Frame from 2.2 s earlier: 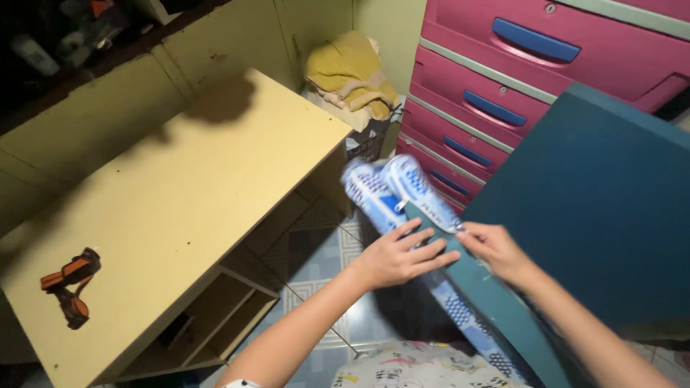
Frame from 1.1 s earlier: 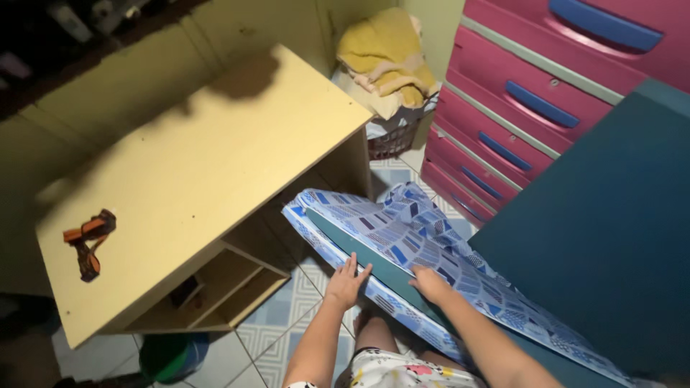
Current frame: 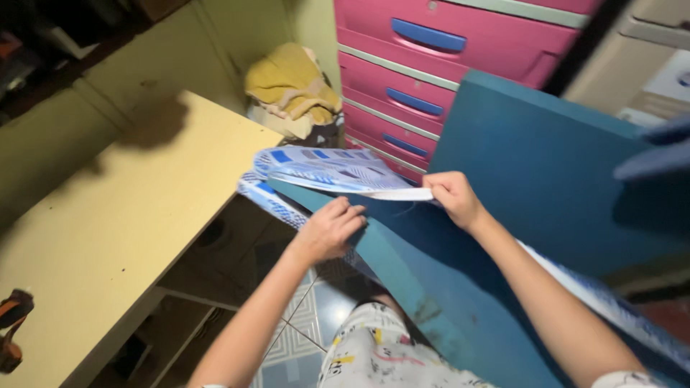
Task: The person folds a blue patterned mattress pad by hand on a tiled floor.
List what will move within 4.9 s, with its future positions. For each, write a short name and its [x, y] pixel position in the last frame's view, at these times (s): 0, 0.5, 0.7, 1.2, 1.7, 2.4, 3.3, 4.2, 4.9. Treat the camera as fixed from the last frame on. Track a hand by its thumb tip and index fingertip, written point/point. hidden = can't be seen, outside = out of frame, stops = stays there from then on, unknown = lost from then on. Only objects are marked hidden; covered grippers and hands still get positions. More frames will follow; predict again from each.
blue patterned mattress cover: [383, 192] [407, 230] [388, 227] [356, 222] [355, 215] [337, 195] [331, 194] [359, 183] [357, 173]
teal foam slab: [431, 286] [475, 229] [503, 212] [474, 241] [463, 261] [440, 202] [395, 202] [420, 191] [429, 192]
left hand: [343, 239]/[361, 219] [380, 186]/[390, 164] [379, 162]/[372, 154] [363, 160]/[363, 161] [350, 163]/[354, 155] [232, 99]/[236, 97] [222, 107]/[217, 112] [251, 97]/[256, 72] [265, 92]/[265, 77]
right hand: [432, 195]/[437, 205] [431, 161]/[439, 165] [413, 145]/[425, 146] [361, 135]/[380, 151] [354, 168]/[375, 166] [386, 177]/[399, 151] [291, 160]/[289, 106] [264, 113]/[289, 111] [291, 98]/[291, 87]

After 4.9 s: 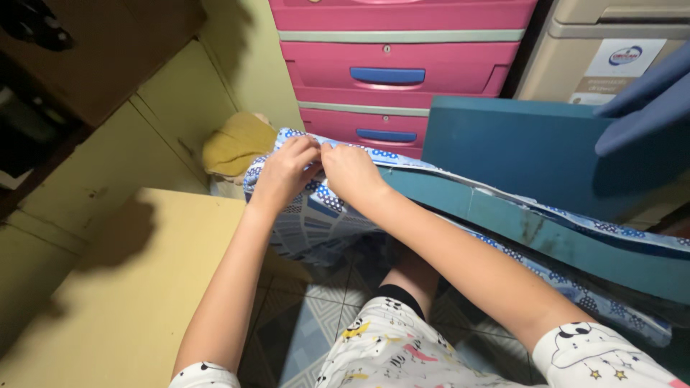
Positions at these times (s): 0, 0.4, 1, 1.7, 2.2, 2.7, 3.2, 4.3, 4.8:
blue patterned mattress cover: [431, 221] [423, 213] [444, 212] [452, 233] [462, 242] [454, 197] [449, 223] [451, 229] [444, 222]
teal foam slab: [517, 221] [528, 214] [556, 207] [536, 225] [544, 226] [532, 125] [543, 164] [546, 179] [522, 191]
left hand: [320, 168]/[319, 155] [322, 142]/[317, 138] [308, 147]/[307, 143] [438, 200]/[460, 177] [495, 192]/[502, 179] [457, 141]/[457, 108] [453, 175]/[465, 133] [431, 196]/[449, 168] [427, 186]/[434, 159]
right hand: [334, 166]/[331, 155] [347, 152]/[354, 154] [447, 178]/[457, 156] [511, 194]/[506, 176] [539, 188]/[538, 188] [494, 199]/[494, 190] [492, 225]/[491, 223] [456, 209]/[480, 222] [397, 174]/[395, 150]

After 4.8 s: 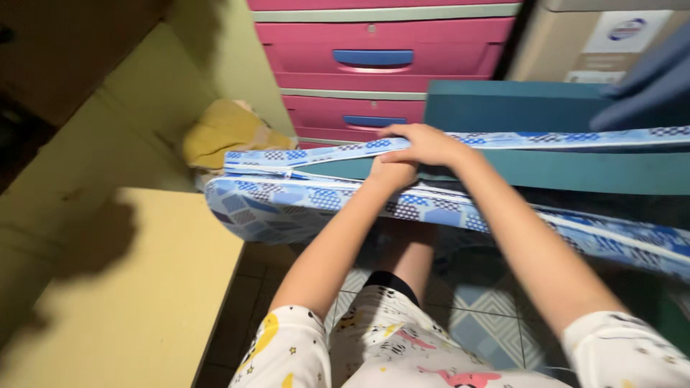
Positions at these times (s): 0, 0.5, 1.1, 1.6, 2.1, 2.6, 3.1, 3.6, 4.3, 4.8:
blue patterned mattress cover: [431, 205] [416, 210] [409, 219] [412, 211] [425, 198] [421, 203] [419, 201] [422, 205] [434, 217] [426, 227]
teal foam slab: [507, 169] [498, 170] [488, 194] [487, 184] [504, 167] [494, 176] [493, 178] [496, 186] [519, 199] [510, 226]
left hand: [413, 169]/[419, 141] [324, 176]/[328, 165] [292, 193]/[278, 196] [287, 175]/[279, 179] [354, 165]/[349, 163] [332, 170]/[329, 144] [333, 165]/[331, 140] [340, 179]/[336, 150] [335, 178]/[334, 162] [429, 207]/[424, 179]
right hand: [382, 159]/[378, 135] [384, 187]/[374, 149] [362, 187]/[369, 136] [370, 163]/[364, 154] [365, 162]/[359, 139] [348, 176]/[358, 160] [365, 178]/[355, 164] [370, 176]/[370, 174] [422, 188]/[427, 171] [487, 226]/[484, 191]

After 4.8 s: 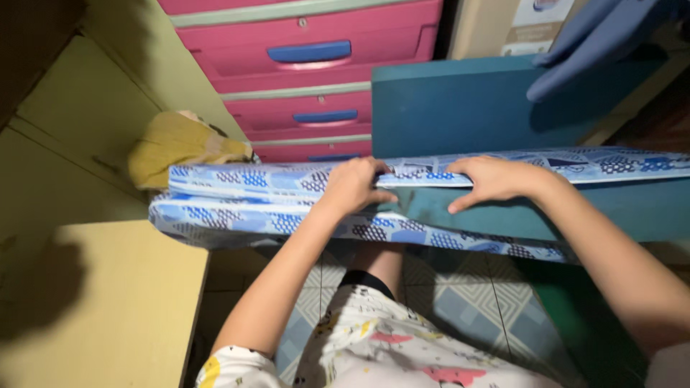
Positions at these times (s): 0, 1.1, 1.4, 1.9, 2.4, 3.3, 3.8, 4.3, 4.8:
blue patterned mattress cover: [394, 221] [396, 203] [397, 208] [391, 202] [427, 223] [420, 271] [410, 277] [418, 256] [406, 305]
teal foam slab: [474, 210] [504, 184] [494, 191] [523, 143] [520, 151] [519, 262] [501, 263] [496, 226] [471, 286]
left hand: [394, 201]/[386, 173] [434, 188]/[462, 170] [421, 185]/[442, 155] [418, 144]/[432, 128] [402, 175]/[408, 159] [435, 251]/[453, 241] [426, 252]/[442, 240] [412, 225]/[416, 203] [387, 279]/[396, 259]
right hand: [452, 213]/[447, 177] [590, 159]/[587, 136] outside [647, 195]/[641, 194] outside outside [534, 231]/[526, 221] [513, 192]/[511, 187] [463, 257]/[466, 258]

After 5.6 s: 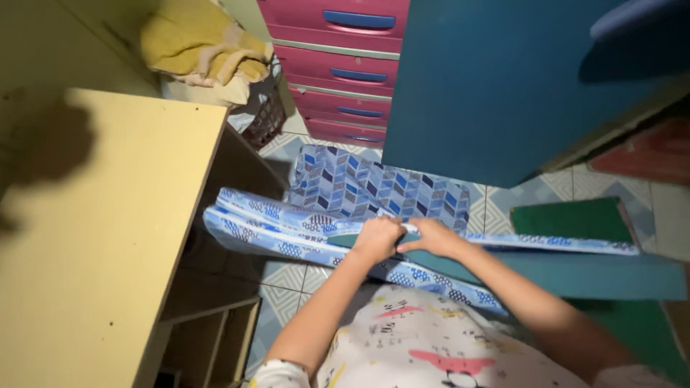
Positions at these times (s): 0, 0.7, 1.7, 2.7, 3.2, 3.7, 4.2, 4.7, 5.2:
blue patterned mattress cover: [383, 259] [390, 244] [407, 236] [382, 255] [372, 261] [369, 243] [372, 242] [383, 247] [391, 242]
teal foam slab: [480, 267] [459, 256] [478, 231] [471, 189] [427, 214] [442, 216] [448, 222] [454, 235] [468, 230]
left hand: [395, 244]/[400, 237] [369, 259]/[376, 244] [370, 214]/[376, 208] [386, 247]/[388, 245] [349, 266]/[348, 267] [336, 240]/[320, 244] [327, 227]/[317, 228] [345, 232]/[335, 232] [365, 226]/[361, 234]
right hand: [400, 252]/[404, 230] [404, 237]/[406, 228] [420, 208]/[422, 201] [427, 216]/[410, 189] [361, 239]/[353, 223] [388, 219]/[389, 202] [373, 229]/[381, 203] [365, 238]/[351, 214] [373, 227]/[369, 203]

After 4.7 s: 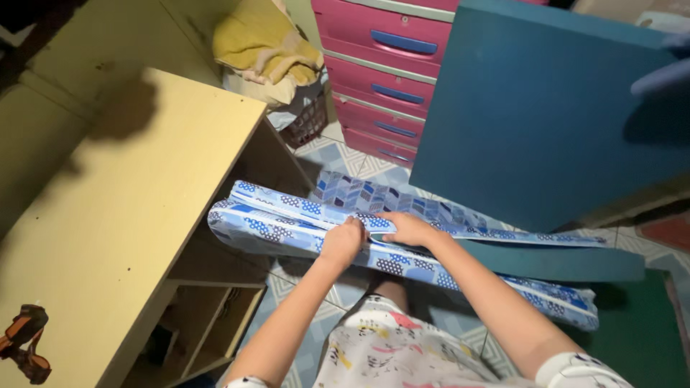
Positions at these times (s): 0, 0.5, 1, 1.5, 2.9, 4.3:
blue patterned mattress cover: [399, 253] [408, 250] [412, 244] [411, 246] [404, 250] [384, 254]
teal foam slab: [474, 255] [490, 254] [500, 245] [512, 249] [544, 249] [505, 257]
left hand: [364, 231]/[355, 229] [385, 229]/[380, 237] [370, 220]/[372, 203] [379, 229]/[380, 222] [366, 239]/[367, 233] [390, 244]/[386, 230]
right hand: [383, 241]/[374, 215] [393, 231]/[394, 208] [390, 223]/[391, 219] [399, 226]/[408, 225] [450, 242]/[452, 240] [434, 250]/[436, 238]

